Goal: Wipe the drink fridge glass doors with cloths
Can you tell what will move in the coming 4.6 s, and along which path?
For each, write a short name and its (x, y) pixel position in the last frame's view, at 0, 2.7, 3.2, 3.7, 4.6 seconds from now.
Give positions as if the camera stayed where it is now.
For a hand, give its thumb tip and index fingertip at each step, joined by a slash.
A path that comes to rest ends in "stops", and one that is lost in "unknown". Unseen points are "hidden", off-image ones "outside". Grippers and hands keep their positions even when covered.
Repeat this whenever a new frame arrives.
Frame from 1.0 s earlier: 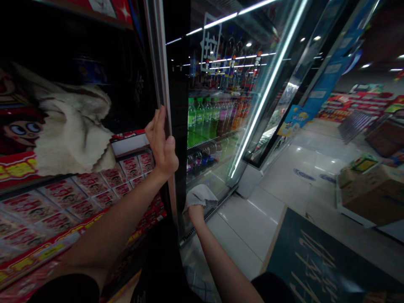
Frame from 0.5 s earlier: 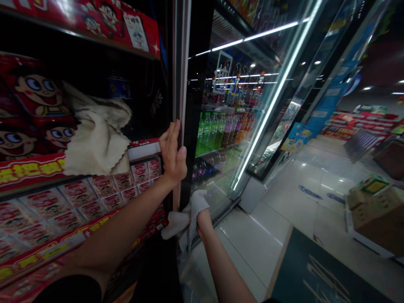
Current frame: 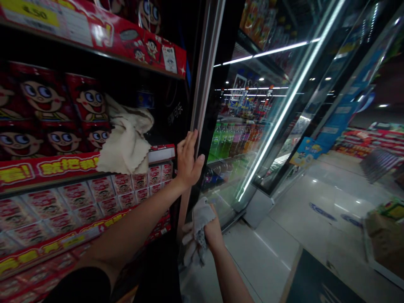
grey patterned cloth: (198, 226) (166, 145) stops
cream polka-dot cloth: (126, 141) (183, 196) (211, 194) (222, 226) (230, 216)
right hand: (200, 209)/(202, 212) (223, 169)/(219, 167) (232, 210)/(224, 195) (253, 228)/(229, 212) unknown

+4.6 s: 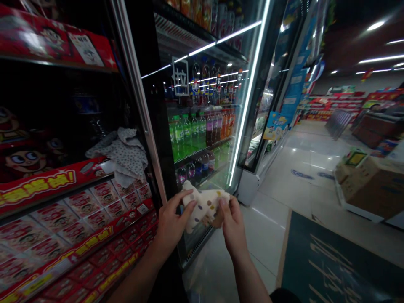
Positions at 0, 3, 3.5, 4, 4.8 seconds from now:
cream polka-dot cloth: (204, 206) (219, 125) (185, 141) (230, 131) (188, 146)
left hand: (193, 200)/(191, 192) (161, 132)/(148, 98) (154, 139)/(140, 107) (158, 135)/(145, 99) (159, 139)/(143, 102)

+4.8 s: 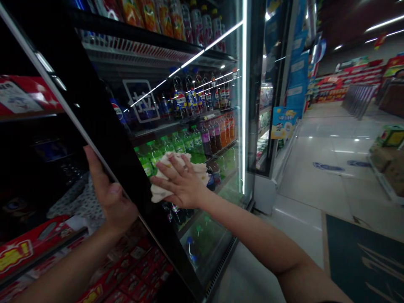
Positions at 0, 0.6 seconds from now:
cream polka-dot cloth: (177, 175) (226, 154)
right hand: (160, 198)/(150, 176) (225, 139)/(232, 137)

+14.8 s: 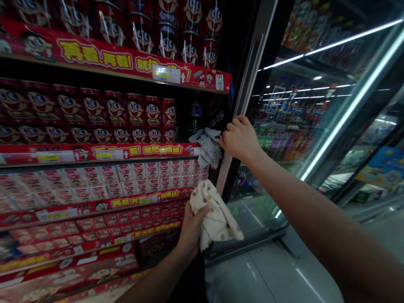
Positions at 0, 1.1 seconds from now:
glass fridge door: (294, 130) (288, 137)
right hand: (221, 135)/(224, 136) (247, 147)/(259, 155)

